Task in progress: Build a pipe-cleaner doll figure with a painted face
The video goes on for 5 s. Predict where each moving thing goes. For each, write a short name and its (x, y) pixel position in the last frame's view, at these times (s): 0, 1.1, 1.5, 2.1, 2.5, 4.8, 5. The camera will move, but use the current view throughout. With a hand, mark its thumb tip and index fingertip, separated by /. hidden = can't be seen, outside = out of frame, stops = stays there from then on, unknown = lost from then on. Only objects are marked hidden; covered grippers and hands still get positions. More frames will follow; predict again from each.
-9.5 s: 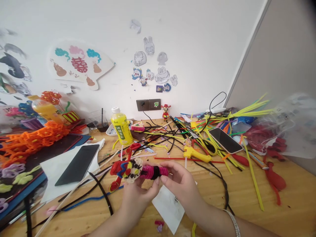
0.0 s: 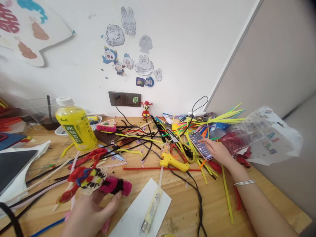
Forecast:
pipe-cleaner doll with pink body and painted face: hidden (104, 183) (104, 184) (104, 184) (104, 183) (101, 197) (102, 198)
smartphone in a light pink case: (202, 145) (204, 146) (204, 146) (202, 144) (202, 143) (208, 155) (208, 155)
right hand: (206, 144)/(199, 141) (212, 141)/(206, 137) (205, 143)/(205, 137) (200, 151)/(202, 137) (199, 149)/(202, 138) (129, 205)/(126, 184) (129, 206)/(127, 185)

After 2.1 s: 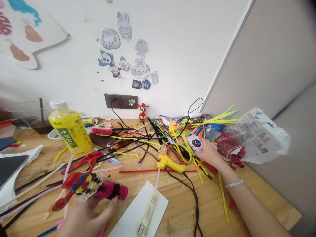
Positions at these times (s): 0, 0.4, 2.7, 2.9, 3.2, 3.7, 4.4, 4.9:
pipe-cleaner doll with pink body and painted face: (100, 188) (100, 188) (96, 202) (97, 203) (96, 203) (90, 206) (91, 213) (92, 213)
smartphone in a light pink case: (198, 145) (198, 144) (202, 155) stops
right hand: (196, 152)/(199, 138) (196, 150)/(198, 139) (125, 209)/(122, 188) (125, 210)/(123, 189) (125, 210)/(122, 190) (122, 215)/(117, 194) (124, 216)/(119, 193) (124, 217)/(119, 193)

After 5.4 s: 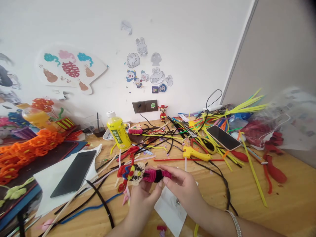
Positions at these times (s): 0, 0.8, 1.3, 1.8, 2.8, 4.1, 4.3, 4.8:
pipe-cleaner doll with pink body and painted face: (145, 174) (148, 177) (146, 170) (147, 172) (146, 164) (146, 163) (147, 163) (148, 162)
right hand: (164, 178)/(159, 165) (166, 178)/(161, 163) (165, 175)/(161, 163) (165, 175)/(161, 164) (164, 175)/(160, 162) (164, 171)/(159, 166) (163, 170)/(158, 168) (163, 173)/(157, 175)

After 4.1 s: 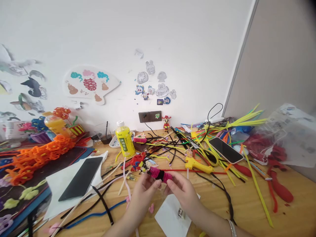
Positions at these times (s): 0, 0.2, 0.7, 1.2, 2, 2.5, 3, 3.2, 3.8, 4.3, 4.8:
pipe-cleaner doll with pink body and painted face: (150, 170) (152, 171) (153, 170) (153, 173) (157, 174) (159, 173) (160, 173) stops
left hand: (161, 178)/(158, 179) (163, 179)/(158, 180) (156, 172)/(158, 171) (157, 173)/(159, 174) (159, 175)/(159, 168) (152, 170)/(150, 165) (153, 173)/(151, 168) (154, 172)/(154, 170) stops
right hand: (167, 179)/(162, 175) (167, 179)/(162, 177) (166, 182)/(161, 184) (162, 190)/(158, 190) (171, 177)/(168, 170) (175, 173)/(173, 167) (176, 173)/(175, 169) (177, 171)/(175, 167) (176, 174)/(175, 169) (178, 174)/(174, 166) (178, 173)/(177, 169)

